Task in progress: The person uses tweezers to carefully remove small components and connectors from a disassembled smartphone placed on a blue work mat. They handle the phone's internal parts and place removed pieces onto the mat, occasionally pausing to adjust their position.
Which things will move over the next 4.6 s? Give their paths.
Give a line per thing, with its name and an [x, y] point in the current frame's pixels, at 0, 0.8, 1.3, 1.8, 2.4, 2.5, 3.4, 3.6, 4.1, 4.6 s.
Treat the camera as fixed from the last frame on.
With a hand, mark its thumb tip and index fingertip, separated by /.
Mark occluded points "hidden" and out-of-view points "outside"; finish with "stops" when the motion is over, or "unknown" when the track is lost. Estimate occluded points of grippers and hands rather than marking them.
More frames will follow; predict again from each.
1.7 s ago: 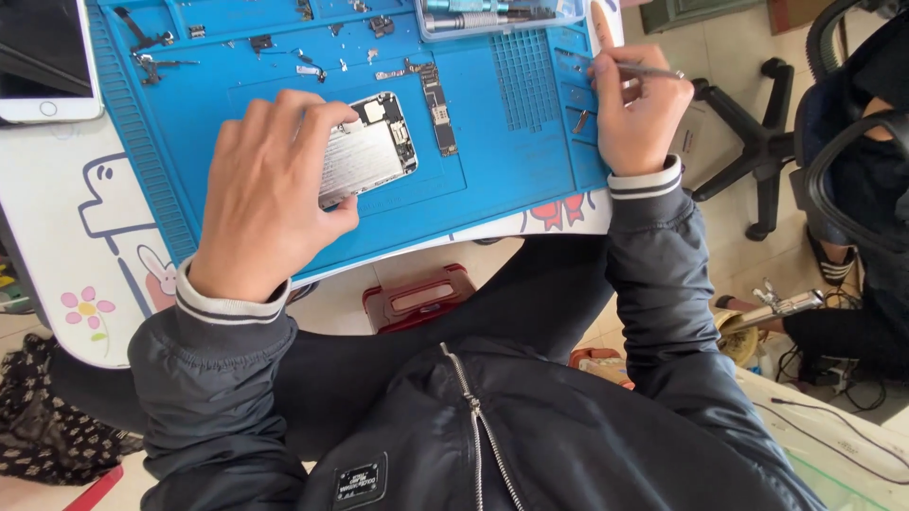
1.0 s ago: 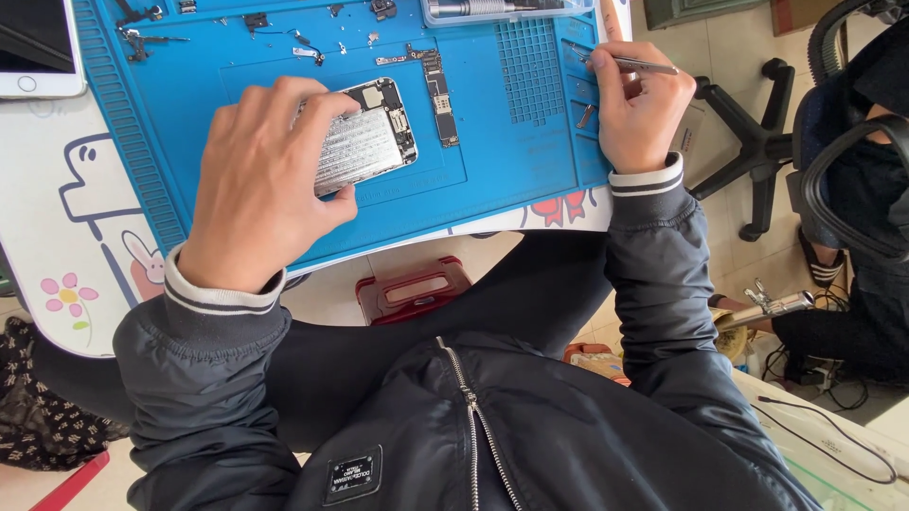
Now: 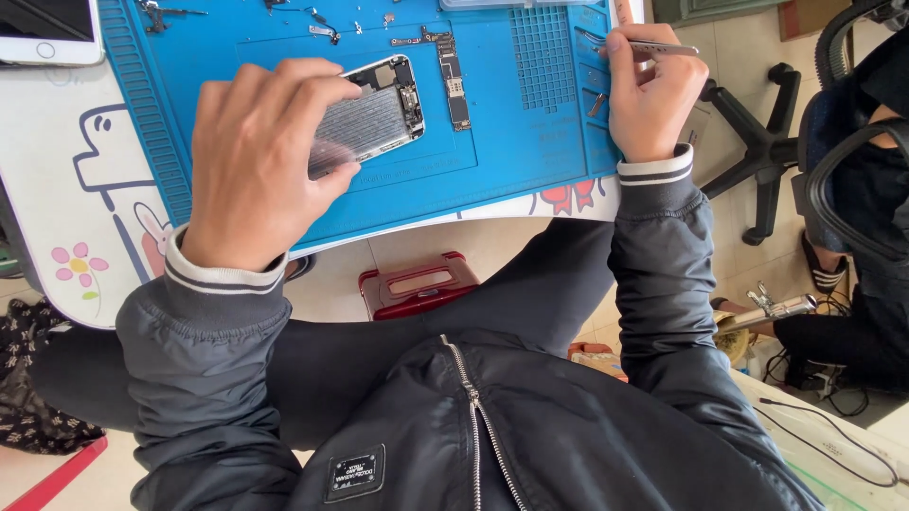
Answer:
opened smartphone housing: [334, 121] [325, 107] [330, 112] [328, 104] stops
left hand: [354, 156]/[347, 90] [337, 116]/[340, 120] [337, 111]/[336, 123] [347, 114]/[347, 121] [356, 117]/[355, 118] stops

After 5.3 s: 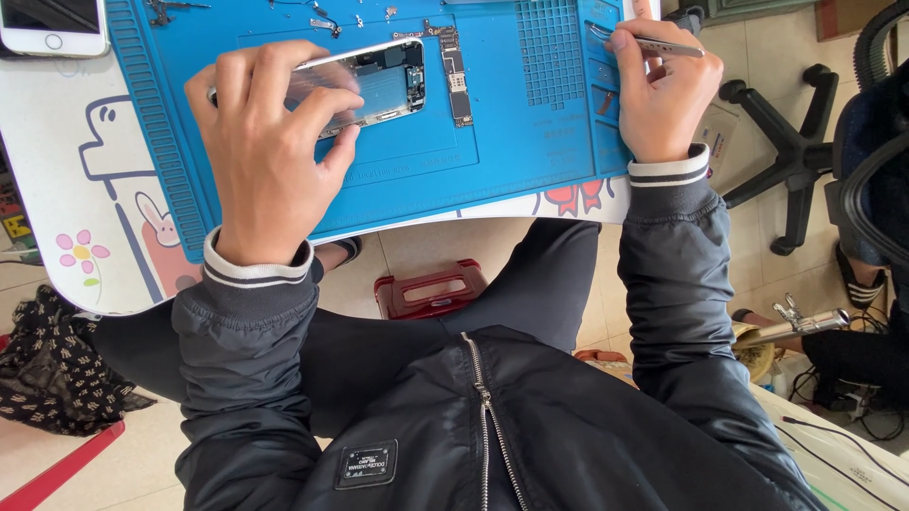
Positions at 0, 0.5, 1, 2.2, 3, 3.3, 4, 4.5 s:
opened smartphone housing: [322, 91] [323, 91] [321, 90] [341, 93] [337, 94] stops
curved metal tweezers: [648, 43] [645, 43] [648, 44] [422, 127] [430, 118] [423, 115] [403, 117] [404, 116]
left hand: [349, 107]/[349, 106] [351, 106]/[349, 104] [351, 103]/[347, 100] [330, 96]/[323, 110] [347, 104]/[330, 126] [325, 98]/[323, 125] [316, 90]/[312, 114] [319, 95]/[304, 120]
right hand: [624, 26]/[612, 35] [618, 27]/[606, 41] [622, 27]/[610, 38] [394, 132]/[393, 130] [398, 121]/[397, 127] [395, 123]/[393, 124] [376, 124]/[376, 120] [379, 123]/[376, 120]

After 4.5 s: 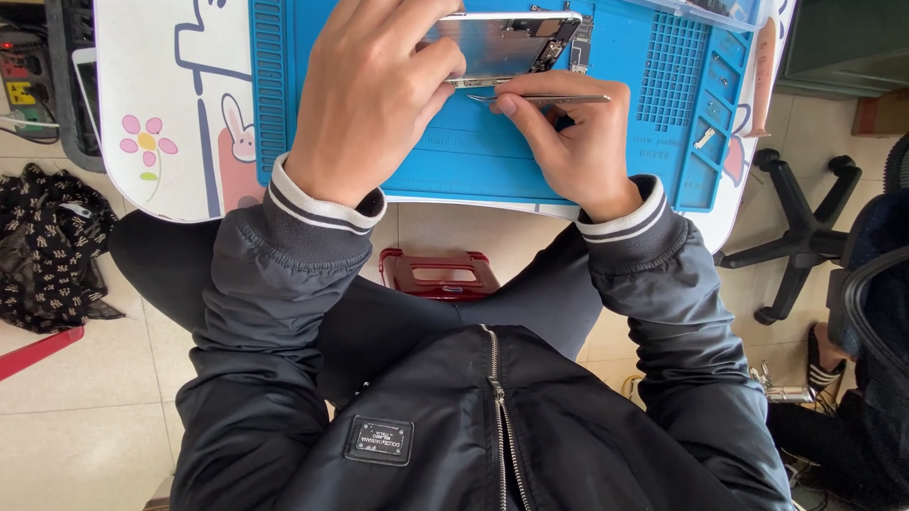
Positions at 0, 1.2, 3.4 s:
curved metal tweezers: [541, 98] [545, 81] [630, 109]
left hand: [450, 50]/[433, 72] [431, 36]/[425, 88] [452, 58]/[479, 9]
right hand: [504, 97]/[498, 93] [512, 76]/[505, 115] outside

